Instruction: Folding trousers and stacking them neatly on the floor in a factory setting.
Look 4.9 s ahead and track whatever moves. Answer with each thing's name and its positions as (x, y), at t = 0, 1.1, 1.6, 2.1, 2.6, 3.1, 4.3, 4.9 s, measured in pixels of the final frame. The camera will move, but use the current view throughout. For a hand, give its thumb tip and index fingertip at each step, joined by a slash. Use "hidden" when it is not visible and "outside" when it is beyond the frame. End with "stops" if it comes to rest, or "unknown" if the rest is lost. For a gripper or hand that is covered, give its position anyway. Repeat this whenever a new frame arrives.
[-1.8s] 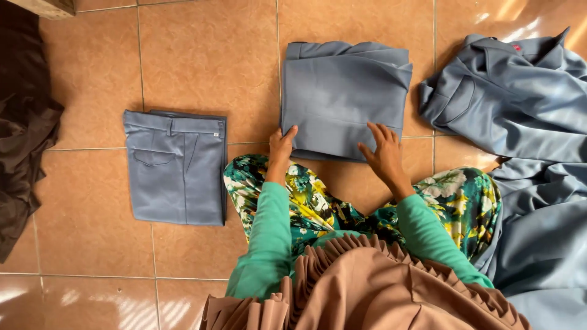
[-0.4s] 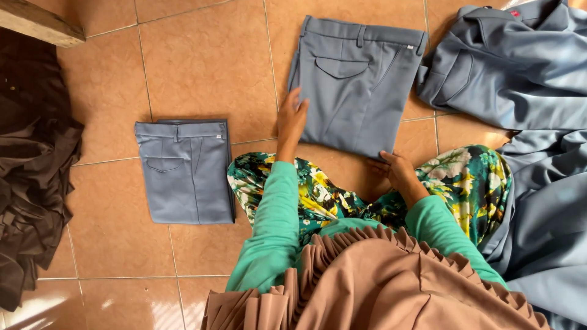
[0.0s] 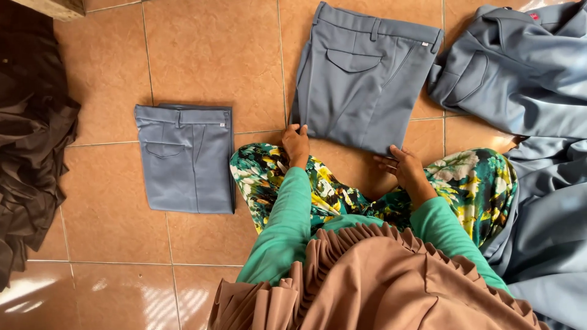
blue-grey trousers: (363, 82) (370, 88) (372, 86) (368, 86) (367, 94) (357, 101) (152, 162) (180, 160)
left hand: (304, 125)/(297, 125) (311, 124)/(307, 129) (313, 120)/(293, 121) (309, 103)/(302, 109) (309, 135)/(299, 118) (344, 155)/(344, 166) (168, 213)/(163, 213) (202, 209)/(190, 213)
right hand: (391, 145)/(389, 142) (430, 137)/(427, 137) (424, 135)/(432, 127) (414, 135)/(422, 128) (412, 138)/(424, 133) (383, 150)/(381, 149) (203, 116)/(214, 98) (229, 127)/(238, 113)

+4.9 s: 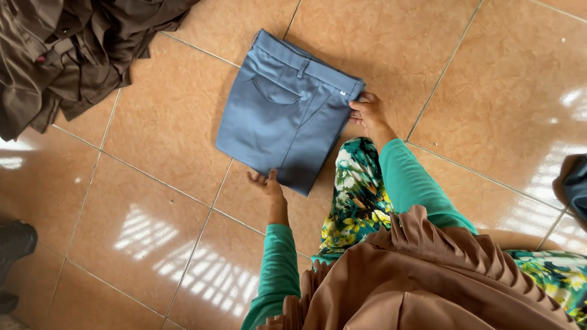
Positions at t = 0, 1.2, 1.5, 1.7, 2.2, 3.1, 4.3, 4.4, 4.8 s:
blue-grey trousers: (576, 185) (576, 185) (578, 201) (513, 191) (495, 200) (538, 179) (483, 165) (484, 162) (489, 144)
left hand: (275, 168)/(257, 165) (509, 181)/(512, 157) (500, 177)/(498, 163) (501, 156)/(494, 138) (497, 125)/(491, 112) (510, 169)/(506, 134) (412, 89)/(402, 75) (415, 80)/(406, 64) (443, 64)/(442, 42)
right hand: (347, 102)/(359, 92) (551, 198)/outside (555, 196)/(553, 187) (480, 189)/(476, 182) (568, 152)/(574, 151) outside (517, 202)/(504, 191) (511, 208)/(507, 205) (526, 191)/(529, 194)

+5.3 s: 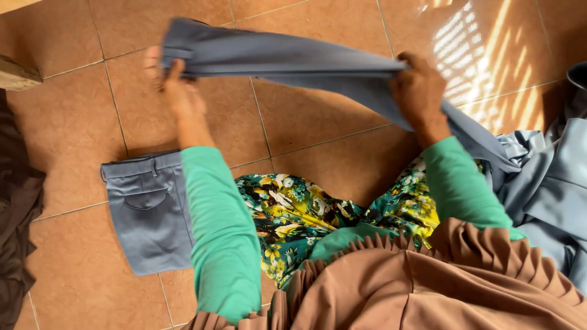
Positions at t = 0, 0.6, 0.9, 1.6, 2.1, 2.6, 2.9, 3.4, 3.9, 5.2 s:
blue-grey trousers: (330, 66) (316, 110) (297, 107) (263, 104) (296, 91) (282, 109) (278, 110) (286, 108) (360, 99) (363, 101)
left hand: (185, 59)/(153, 47) (291, 124)/(297, 142) (240, 106)/(254, 112) (149, 95)/(172, 92) (157, 113)/(172, 104) (277, 139)/(272, 127) (294, 159)/(292, 143) (311, 164)/(317, 138) (363, 137)/(362, 128) (347, 134)/(350, 126)
right hand: (395, 77)/(398, 75) (317, 141)/(322, 143) (358, 143)/(361, 144) (370, 116)/(365, 113) (397, 125)/(391, 131) (396, 133)/(408, 123) (390, 137)/(399, 131) (434, 115)/(436, 109) (509, 63)/(530, 32) (412, 77)/(418, 61)

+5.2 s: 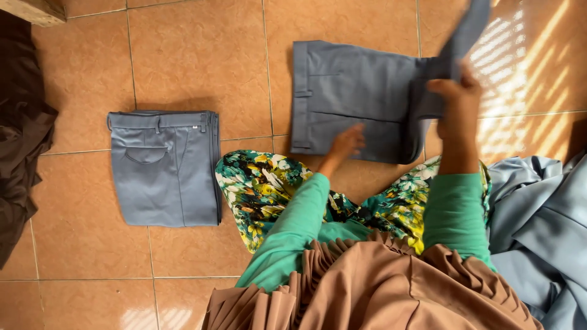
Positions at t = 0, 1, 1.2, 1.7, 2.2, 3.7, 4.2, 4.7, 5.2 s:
blue-grey trousers: (376, 101) (347, 110) (316, 119) (344, 96) (344, 104) (174, 166) (170, 170) stops
left hand: (357, 131)/(362, 125) (325, 144)/(313, 145) (287, 137)/(285, 153) (342, 113)/(342, 140) (337, 140)/(321, 140) (187, 213)/(169, 225) (181, 198)/(149, 201) (217, 139)/(194, 130) (259, 120)/(239, 107)
right hand: (431, 86)/(441, 70) (361, 174)/(362, 136) (356, 170)/(350, 142) (350, 151)/(343, 153) (362, 147)/(358, 150) (216, 135)/(225, 119) (213, 137)/(215, 106) (235, 130)/(234, 102) (281, 117)/(290, 90)

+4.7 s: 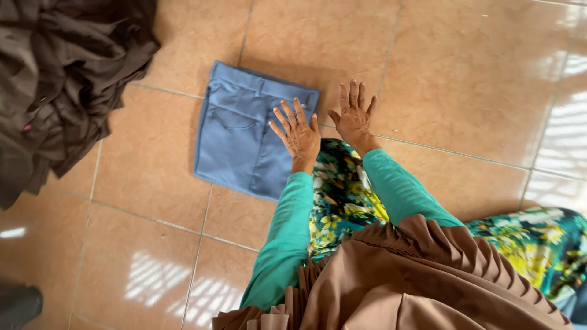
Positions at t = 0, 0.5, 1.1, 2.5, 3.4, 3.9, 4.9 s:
blue-grey trousers: hidden hidden hidden outside outside (570, 193) (549, 171)
left hand: (313, 116)/(294, 100) (360, 109)/(346, 90) (472, 134)/(464, 111) outside/(570, 132) outside/(548, 141) (441, 140)/(438, 118) (459, 141)/(456, 132)
right hand: (329, 112)/(342, 83) (383, 113)/(403, 88) (486, 142)/(518, 129) outside (586, 203)/outside (515, 153)/(535, 130) outside

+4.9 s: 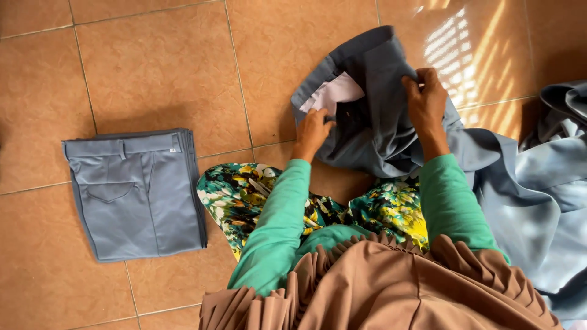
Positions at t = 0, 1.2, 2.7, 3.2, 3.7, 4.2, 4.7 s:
blue-grey trousers: (404, 124) (387, 125) (347, 99) (293, 100) (285, 95) (264, 74) (263, 102)
left hand: (334, 124)/(328, 116) (264, 135)/(250, 153) (199, 88)/(210, 93) (240, 116)/(260, 130) (214, 94)/(234, 91) (107, 41)/(132, 36) (143, 120)/(157, 122)
right hand: (407, 77)/(415, 75) (295, 155)/(291, 151) (363, 141)/(361, 137) (288, 126)/(291, 127) (323, 141)/(327, 136) (383, 81)/(376, 69) (367, 161)/(358, 155)

